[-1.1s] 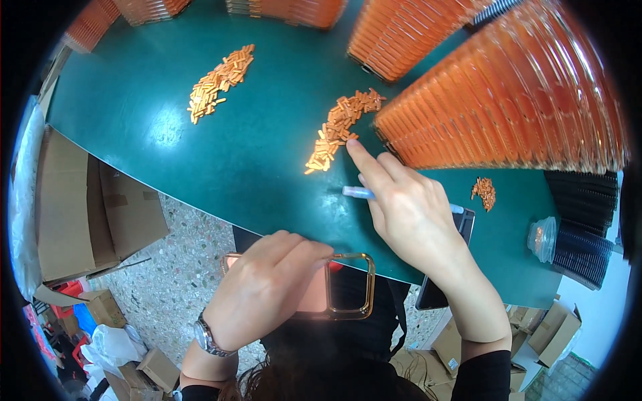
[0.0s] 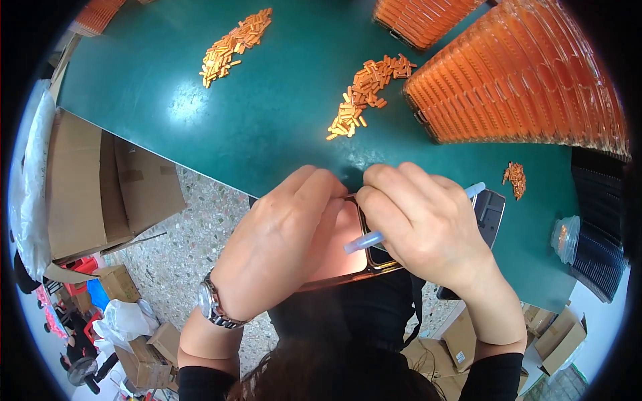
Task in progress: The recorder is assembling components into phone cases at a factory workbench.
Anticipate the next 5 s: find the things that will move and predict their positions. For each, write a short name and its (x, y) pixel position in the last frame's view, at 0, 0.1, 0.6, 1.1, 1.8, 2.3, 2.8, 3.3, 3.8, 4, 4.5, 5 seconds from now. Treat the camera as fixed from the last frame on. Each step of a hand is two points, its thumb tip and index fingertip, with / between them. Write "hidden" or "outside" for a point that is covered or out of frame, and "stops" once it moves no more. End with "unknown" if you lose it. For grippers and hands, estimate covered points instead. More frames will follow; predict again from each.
orange phone case with clear rim: (333, 247) (332, 245) (335, 244) (334, 246) (335, 243) (333, 241) (333, 244) (338, 244) (365, 253) (381, 261) (383, 257) (382, 253)
light blue pen-shaped tool: (416, 218) (413, 216) (415, 210) (408, 217) (429, 213) (426, 211) (331, 93) (299, 62) (463, 224) (455, 230) (449, 227) (464, 230)
left hand: (334, 208)/(328, 200) (338, 207)/(329, 203) (339, 207)/(337, 201) (342, 211)/(334, 200) (344, 212)/(337, 204) (340, 215)/(339, 203) (326, 229)/(330, 210) (328, 228)/(341, 206) (358, 218)/(361, 209) (388, 220)/(379, 214) (391, 220)/(377, 218) (389, 217)/(380, 214)
right hand: (374, 212)/(370, 199) (366, 212)/(380, 210) (376, 209)/(386, 205) (368, 212)/(381, 207) (376, 214)/(374, 188) (374, 218)/(366, 189) (284, 86)/(275, 68) (256, 66)/(262, 59) (417, 219)/(425, 211) (415, 230)/(429, 224) (413, 222)/(423, 222) (415, 224)/(424, 216)

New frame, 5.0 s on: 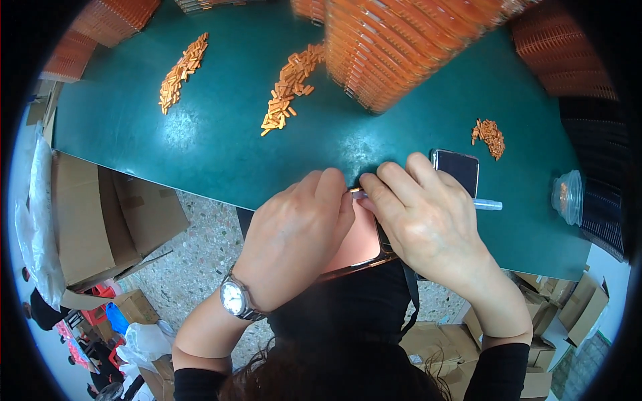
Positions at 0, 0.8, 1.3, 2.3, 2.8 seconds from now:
light blue pen-shaped tool: (428, 200) (427, 195) (427, 195) (549, 166) (533, 165)
right hand: (371, 203)/(379, 193) (374, 199)/(369, 173) (375, 208)/(362, 180) (530, 139)/(546, 123) (522, 137)/(524, 126)

